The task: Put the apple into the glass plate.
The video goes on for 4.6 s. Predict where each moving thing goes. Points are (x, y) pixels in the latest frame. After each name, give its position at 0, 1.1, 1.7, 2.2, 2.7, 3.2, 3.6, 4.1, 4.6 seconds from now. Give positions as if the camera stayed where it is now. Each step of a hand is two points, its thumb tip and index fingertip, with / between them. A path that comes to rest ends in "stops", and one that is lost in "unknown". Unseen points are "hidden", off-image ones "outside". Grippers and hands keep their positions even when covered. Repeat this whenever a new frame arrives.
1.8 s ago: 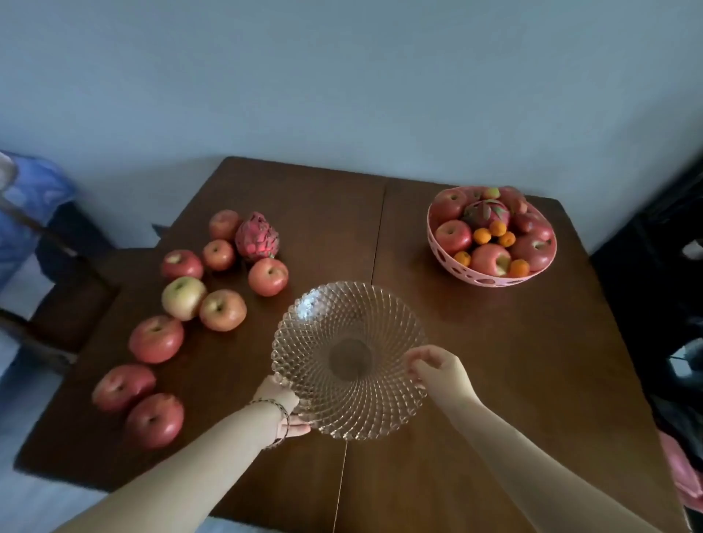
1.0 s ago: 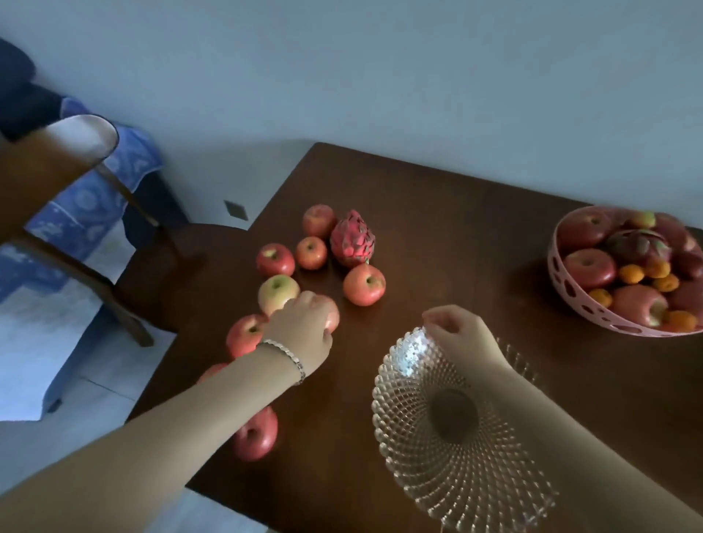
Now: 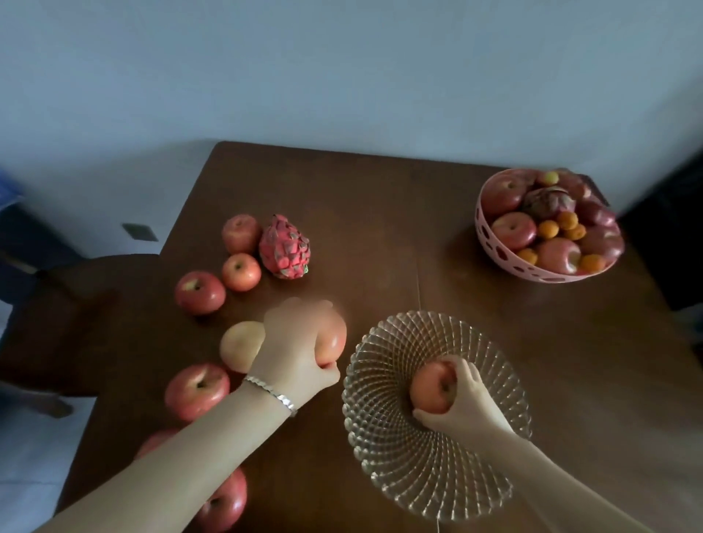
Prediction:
red-orange apple: (435, 387) (429, 394) (429, 396) (433, 397) (433, 393) (431, 394) (435, 396) (438, 400) (440, 403)
large orange-yellow apple: (319, 334) (444, 340) (442, 341) (439, 342) (447, 345) stops
yellow-green apple: (245, 346) (245, 346) (245, 346) (245, 346) (245, 346) (254, 349) (411, 379) (474, 400) (486, 458)
left hand: (334, 361)/(332, 299) (436, 389)/(410, 375) (435, 390)/(413, 377) (437, 390)/(415, 373) (432, 378)/(418, 377) (274, 368)/(256, 313) (435, 409)/(409, 347) (497, 433)/(456, 353) (442, 402)/(426, 385)
right hand: (411, 415)/(436, 357) (428, 334)/(444, 329) (438, 340)/(438, 356) (430, 350)/(450, 318) (435, 377)/(441, 372) (437, 379)/(445, 374) (439, 382)/(455, 386) (476, 376)/(451, 371) (467, 434)/(468, 430)

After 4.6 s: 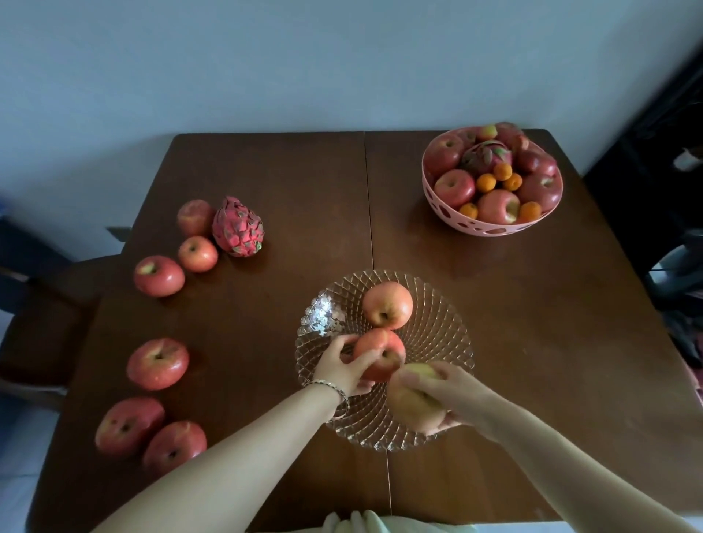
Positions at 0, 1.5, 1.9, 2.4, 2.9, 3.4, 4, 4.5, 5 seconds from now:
red-orange apple: (379, 354) (381, 341) (376, 337) stops
large orange-yellow apple: (387, 306) (410, 306) (400, 321) (383, 309) (385, 304) (381, 314) (431, 366) (431, 387) (431, 387)
yellow-green apple: (417, 398) (403, 392) (403, 392) (385, 392) (375, 383) (382, 386) stops
left hand: (380, 352)/(369, 340) (385, 349)/(359, 327) (402, 341)/(371, 317) (404, 392)/(379, 353) (387, 411)/(375, 348) (391, 366)/(361, 345) (388, 369)/(369, 344) (389, 366)/(360, 320) (390, 368)/(359, 334)
right hand: (398, 378)/(409, 378) (409, 292)/(411, 309) (405, 308)/(392, 321) (386, 297)/(386, 309) (387, 292)/(391, 307) (385, 295)/(389, 311) (418, 357)/(434, 335) (382, 321)/(388, 286) (384, 320)/(376, 299)

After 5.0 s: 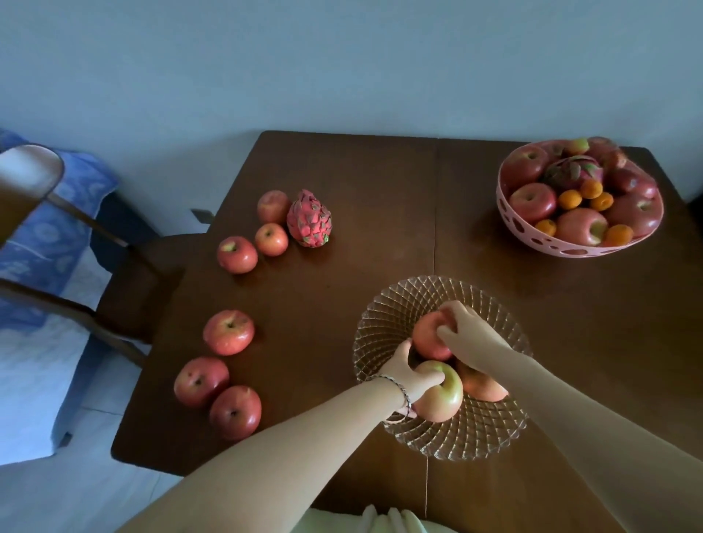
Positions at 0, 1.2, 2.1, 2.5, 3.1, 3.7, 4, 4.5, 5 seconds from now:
red-orange apple: (436, 335) hidden (444, 351) stops
yellow-green apple: (435, 391) (438, 395) (435, 386) (429, 390) (426, 389) (425, 407) stops
dark red apple: (235, 412) (469, 332) (490, 324) (491, 339) (502, 360) (505, 364) stops
streaked red apple: (228, 332) (228, 332) (228, 332) (228, 332) (228, 332) (228, 332) (228, 332) (228, 332) (250, 321)
left hand: (442, 373)/(413, 336) (483, 367)/(465, 273) (459, 409)/(428, 359) (450, 415)/(423, 362) (456, 388)/(430, 320) (411, 433)/(370, 333) (411, 433)/(376, 328) (373, 350)/(351, 307) (274, 335)/(259, 298)
right hand: (440, 326)/(434, 304) (444, 326)/(454, 308) (485, 309)/(500, 309) (488, 329)/(503, 321) (477, 350)/(479, 312) (438, 375)/(436, 320) (437, 388)/(421, 331) (409, 415)/(411, 345) (426, 425)/(408, 362)

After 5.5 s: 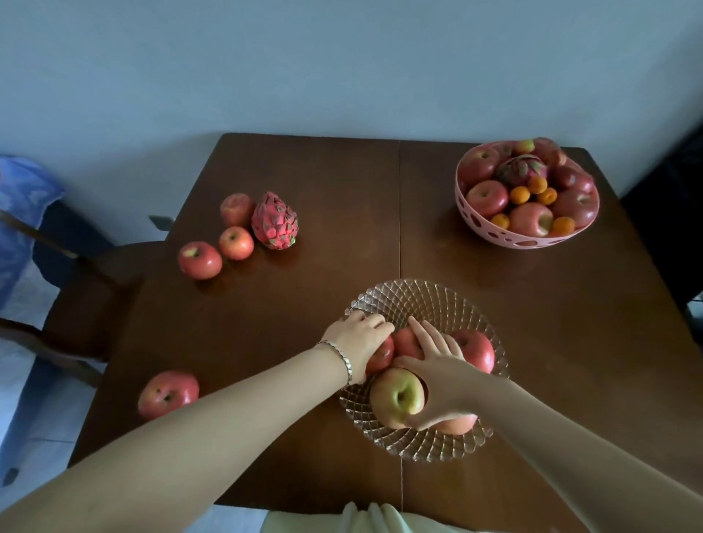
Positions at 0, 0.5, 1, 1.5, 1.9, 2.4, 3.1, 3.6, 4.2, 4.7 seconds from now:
red-orange apple: (410, 347) (410, 347) (410, 347) (410, 347) (410, 347) (419, 354) (418, 355) (422, 361) stops
dark red apple: (470, 353) (470, 353) (470, 353) (470, 353) (470, 353) (470, 353) (470, 353) (471, 356) (476, 358) (482, 363)
large pinkish-red apple: (168, 397) (168, 397) (168, 397) (180, 390) (362, 293) (393, 312) (394, 315) stops
left hand: (364, 372)/(391, 322) (359, 364)/(384, 332) (326, 366)/(327, 295) (208, 405)/(188, 355) (379, 316)/(366, 263) (400, 323)/(410, 291) (401, 323)/(404, 285) (427, 348)/(423, 300) (456, 415)/(449, 371) (458, 436)/(462, 373)
right hand: (400, 422)/(387, 367) (390, 411)/(395, 337) (368, 387)/(365, 324) (363, 367)/(365, 324) (364, 376)/(381, 332) (389, 365)/(393, 350) (398, 361)/(415, 339) (449, 360)/(438, 329) (448, 367)/(458, 331) (470, 390)/(467, 342)

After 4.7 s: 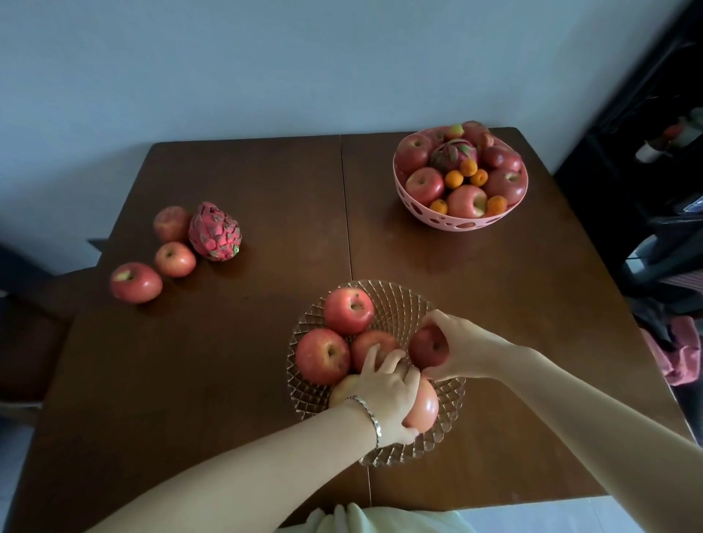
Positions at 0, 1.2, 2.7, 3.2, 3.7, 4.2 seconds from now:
small red-orange apple: (175, 259) (175, 259) (265, 270) (404, 295) (396, 310) (398, 313)
red apple with yellow spot: (135, 282) (135, 282) (191, 287) (310, 319) (319, 328) (353, 324)
left hand: (415, 423)/(415, 360) (202, 283)/(179, 252) (212, 302)/(202, 256) (334, 342)/(323, 284) (343, 350)/(329, 292) (371, 348)/(365, 282)
right hand: (422, 376)/(416, 329) (315, 281)/(290, 274) (248, 274)/(272, 253) (385, 316)/(396, 274) (387, 321)/(386, 282) (396, 308)/(396, 286)

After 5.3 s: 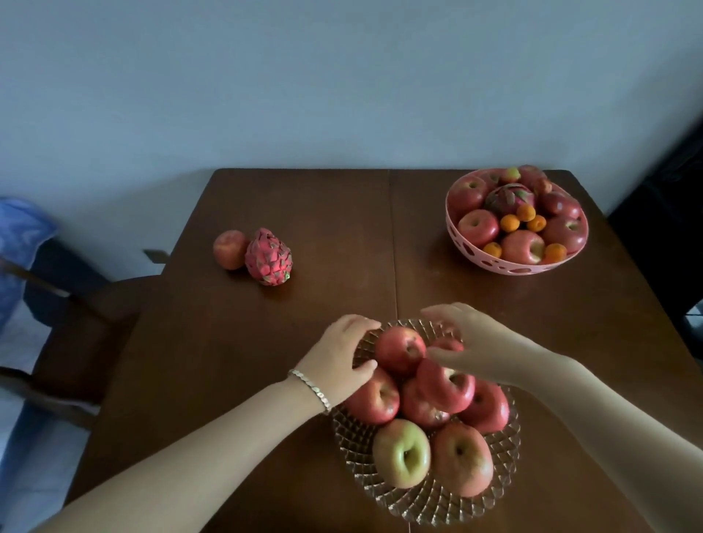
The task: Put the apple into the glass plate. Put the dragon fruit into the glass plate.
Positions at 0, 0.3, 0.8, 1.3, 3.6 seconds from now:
pink dragon fruit: (268, 258) (268, 258) (266, 257) (296, 257) (506, 419)
dull red apple: (231, 249) (231, 249) (235, 247) (251, 274) (434, 432)
left hand: (374, 358)/(382, 323) (237, 278)/(244, 280) (240, 261)/(235, 227) (264, 293)/(257, 252) (365, 403)/(354, 384)
right hand: (422, 352)/(413, 308) (307, 273)/(296, 265) (242, 261)/(282, 242) (270, 264)/(305, 236) (491, 410)/(520, 392)

